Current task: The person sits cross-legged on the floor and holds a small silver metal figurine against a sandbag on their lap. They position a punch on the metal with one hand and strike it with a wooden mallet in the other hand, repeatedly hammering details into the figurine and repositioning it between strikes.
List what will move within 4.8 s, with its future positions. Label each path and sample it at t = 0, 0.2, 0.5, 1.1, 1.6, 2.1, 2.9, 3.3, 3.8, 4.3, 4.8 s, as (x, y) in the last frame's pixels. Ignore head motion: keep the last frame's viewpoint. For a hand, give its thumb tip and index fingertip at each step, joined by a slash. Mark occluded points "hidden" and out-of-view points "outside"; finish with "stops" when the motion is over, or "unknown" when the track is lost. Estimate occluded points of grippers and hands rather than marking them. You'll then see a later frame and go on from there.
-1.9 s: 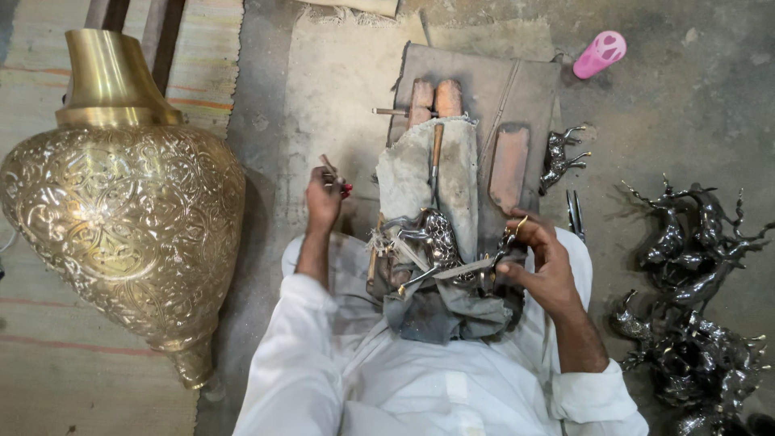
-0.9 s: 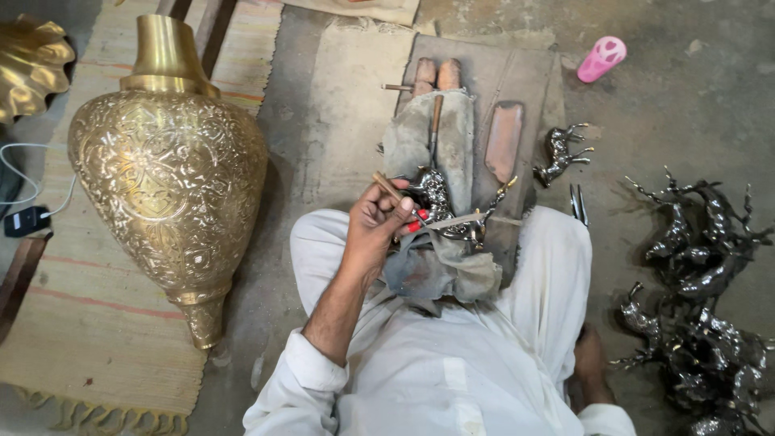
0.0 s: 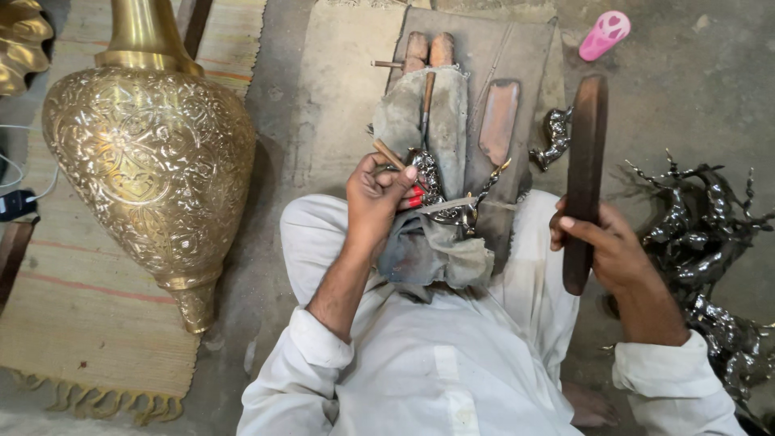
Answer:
metal punch with brown handle: (395, 161) (391, 163) (405, 161) (436, 180) hidden hidden (440, 184) (443, 182) (448, 181) (452, 182) (454, 187)
dark wooden mallet stick: (585, 184) (543, 196) (541, 198) (560, 166) (578, 150) (570, 144) (578, 152) (580, 159) (578, 155) (585, 152) (588, 178)
left hand: (411, 171)/(402, 165) (407, 171)/(402, 166) (422, 179)/(411, 161) (437, 193)/(432, 177) (441, 191)/(429, 185) (438, 192)/(434, 179) (428, 199)/(438, 177) (432, 197)/(440, 177) (426, 196)/(445, 173) (437, 195)/(444, 177) (427, 200)/(449, 180)
right hand: (568, 218)/(558, 207) (541, 221)/(523, 204) (538, 225)/(525, 211) (547, 174)/(552, 148) (568, 154)/(551, 131) (573, 155)/(560, 126) (581, 160)/(571, 132) (578, 167)/(571, 142) (576, 165)/(578, 152) (562, 167)/(579, 148) (578, 176)/(576, 163)

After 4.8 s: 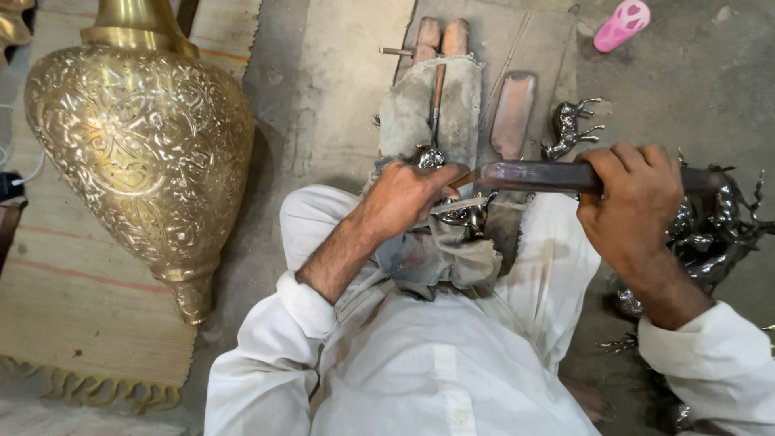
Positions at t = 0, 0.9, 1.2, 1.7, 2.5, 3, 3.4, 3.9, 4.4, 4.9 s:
metal punch with brown handle: (460, 182) (463, 183) (467, 183) (468, 186) (458, 163) (457, 151) (456, 156) (456, 156) (466, 164) (465, 167)
dark wooden mallet stick: (599, 178) (595, 186) (590, 184) (626, 185) (570, 202) (576, 159) (576, 159) (576, 168) (577, 172) (580, 178)
left hand: (433, 195)/(456, 175) (435, 195)/(463, 172) (436, 193)/(466, 174) (436, 192)/(466, 175) (449, 184)/(456, 154) (451, 173)/(456, 143) (450, 177)/(457, 149) (452, 177)/(459, 147) (456, 184)/(465, 158) (457, 185)/(467, 158)
right hand: (589, 175)/(589, 161) (591, 186)/(593, 172) (589, 192)/(600, 171) (586, 199)/(608, 172) (548, 223)/(558, 205) (553, 191)/(573, 167) (569, 178)/(575, 138) (571, 190)/(578, 155) (576, 188)/(581, 155) (583, 191)/(589, 157)

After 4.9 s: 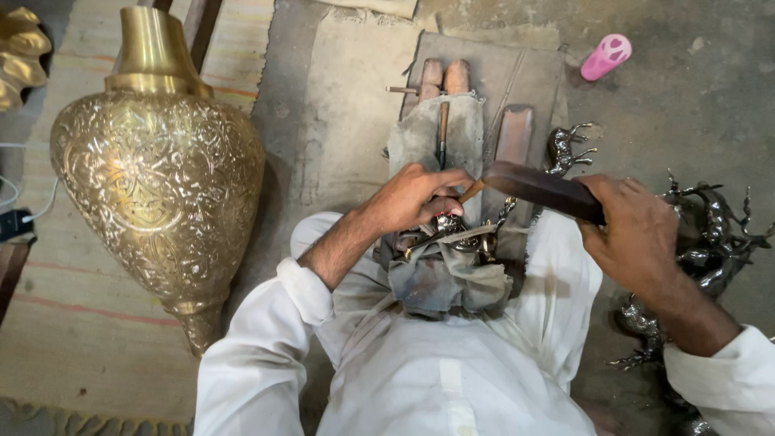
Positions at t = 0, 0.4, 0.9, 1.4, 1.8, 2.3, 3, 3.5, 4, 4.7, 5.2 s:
dark wooden mallet stick: (579, 201) (582, 208) (595, 191) (569, 198) (574, 203) (607, 181) (578, 211) (578, 205) (551, 202) (575, 184) (571, 194)
right hand: (583, 213)/(586, 181) (581, 219)/(584, 188) (591, 213)/(604, 183) (553, 214)/(571, 202) (573, 210)/(577, 190) (572, 210)/(586, 194) (574, 216)/(589, 203) (579, 221)/(574, 195) (540, 223)/(558, 214) (560, 212)/(572, 199) (556, 215)/(568, 201)

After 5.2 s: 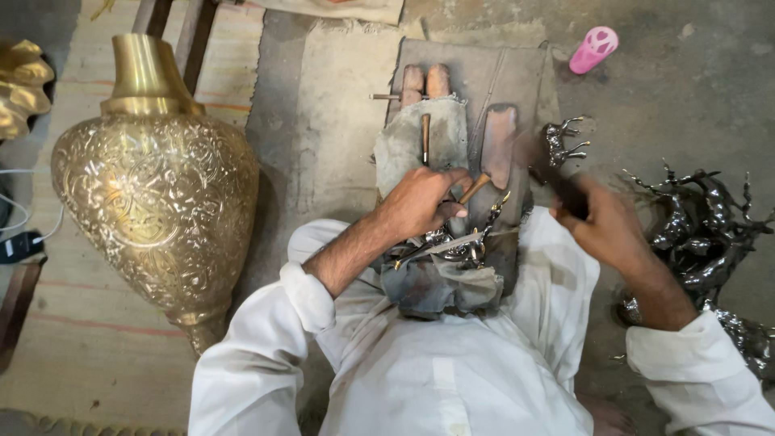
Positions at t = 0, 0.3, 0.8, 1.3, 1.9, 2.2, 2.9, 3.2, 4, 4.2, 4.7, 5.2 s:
metal punch with brown handle: (472, 190) (472, 190) (467, 188) (467, 196) (476, 210) (477, 210) (480, 211) (478, 214) (464, 213) (466, 213) stops
dark wooden mallet stick: (564, 189) (557, 201) (564, 192) (554, 213) (569, 226) (567, 227) (584, 225) (564, 240) (559, 228) (567, 222) (583, 213) (571, 224)
left hand: (465, 213)/(467, 186) (462, 214)/(469, 187) (462, 212)/(464, 186) (464, 218)/(463, 189) (464, 227)/(472, 200) (464, 228)/(474, 200) (464, 228)/(473, 204) stops
right hand: (550, 211)/(561, 196) (552, 217)/(562, 201) (556, 205)/(562, 183) (538, 243)/(541, 222) (557, 238)/(571, 215) (559, 240)/(571, 221) (558, 246)/(573, 231) (559, 251)/(570, 235) (542, 242)/(557, 228) (558, 226)/(576, 211) (567, 227)/(579, 210) (574, 236)/(583, 214)

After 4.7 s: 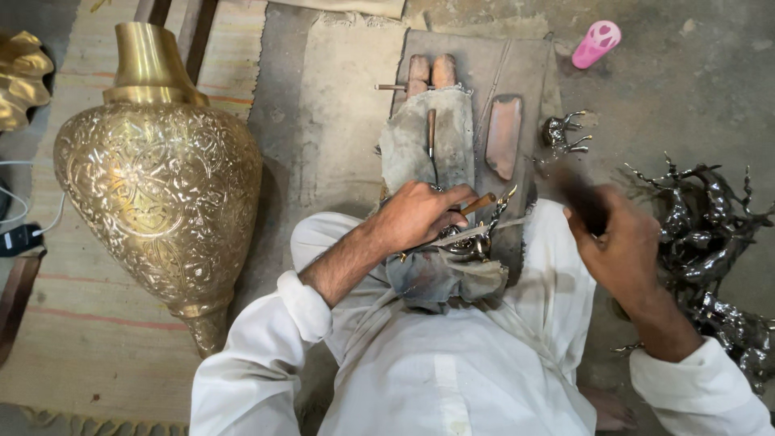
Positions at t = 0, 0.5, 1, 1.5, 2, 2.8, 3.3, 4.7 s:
metal punch with brown handle: (475, 206) (475, 206) (472, 198) (457, 201) (460, 205) (466, 206) (463, 206) (425, 158)
dark wooden mallet stick: (586, 206) (574, 217) (595, 204) (563, 214) (577, 203) (583, 192) (592, 205) (543, 210)
left hand: (467, 224)/(472, 199) (465, 222)/(471, 198) (464, 217)/(470, 191) (454, 218)/(457, 193) (456, 220)/(457, 197) (457, 221)/(463, 199) (453, 218)/(466, 197) (435, 175)/(421, 155)
right hand: (570, 220)/(583, 202) (578, 229)/(586, 207) (577, 222)/(589, 202) (553, 237)/(566, 219) (575, 211)/(574, 183) (580, 203)/(598, 182) (593, 215)/(590, 186) (523, 230)/(523, 213)

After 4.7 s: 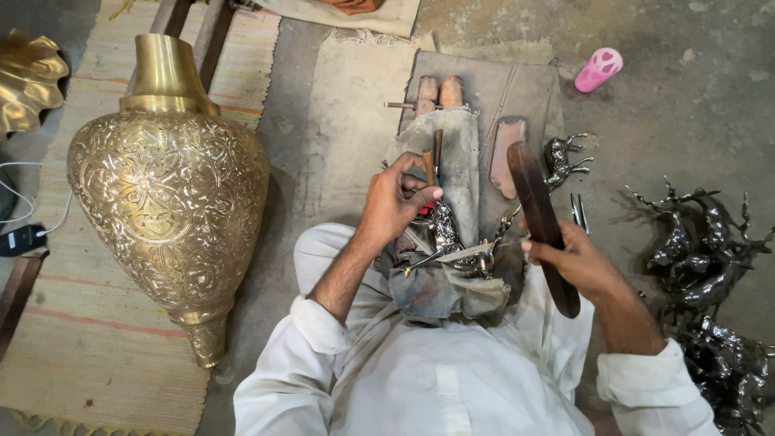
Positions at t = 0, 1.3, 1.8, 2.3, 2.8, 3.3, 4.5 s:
metal punch with brown handle: (430, 173) (455, 179) (458, 180) (453, 179) (456, 180) (456, 183) (426, 172)
dark wooden mallet stick: (544, 229) (552, 161) (555, 166) (553, 146) (560, 181) (561, 181) (536, 201)
left hand: (439, 190)/(425, 171) (451, 203)/(450, 175) (452, 204)/(452, 177) (452, 203)/(447, 177) (453, 206)/(451, 179) (450, 206)/(453, 181) (431, 188)/(427, 164)
right hand: (524, 247)/(524, 230) (548, 188)/(557, 166) (547, 191)/(556, 168) (544, 187)/(549, 164) (553, 192)/(553, 170) (551, 193)/(553, 164) (532, 224)/(540, 201)

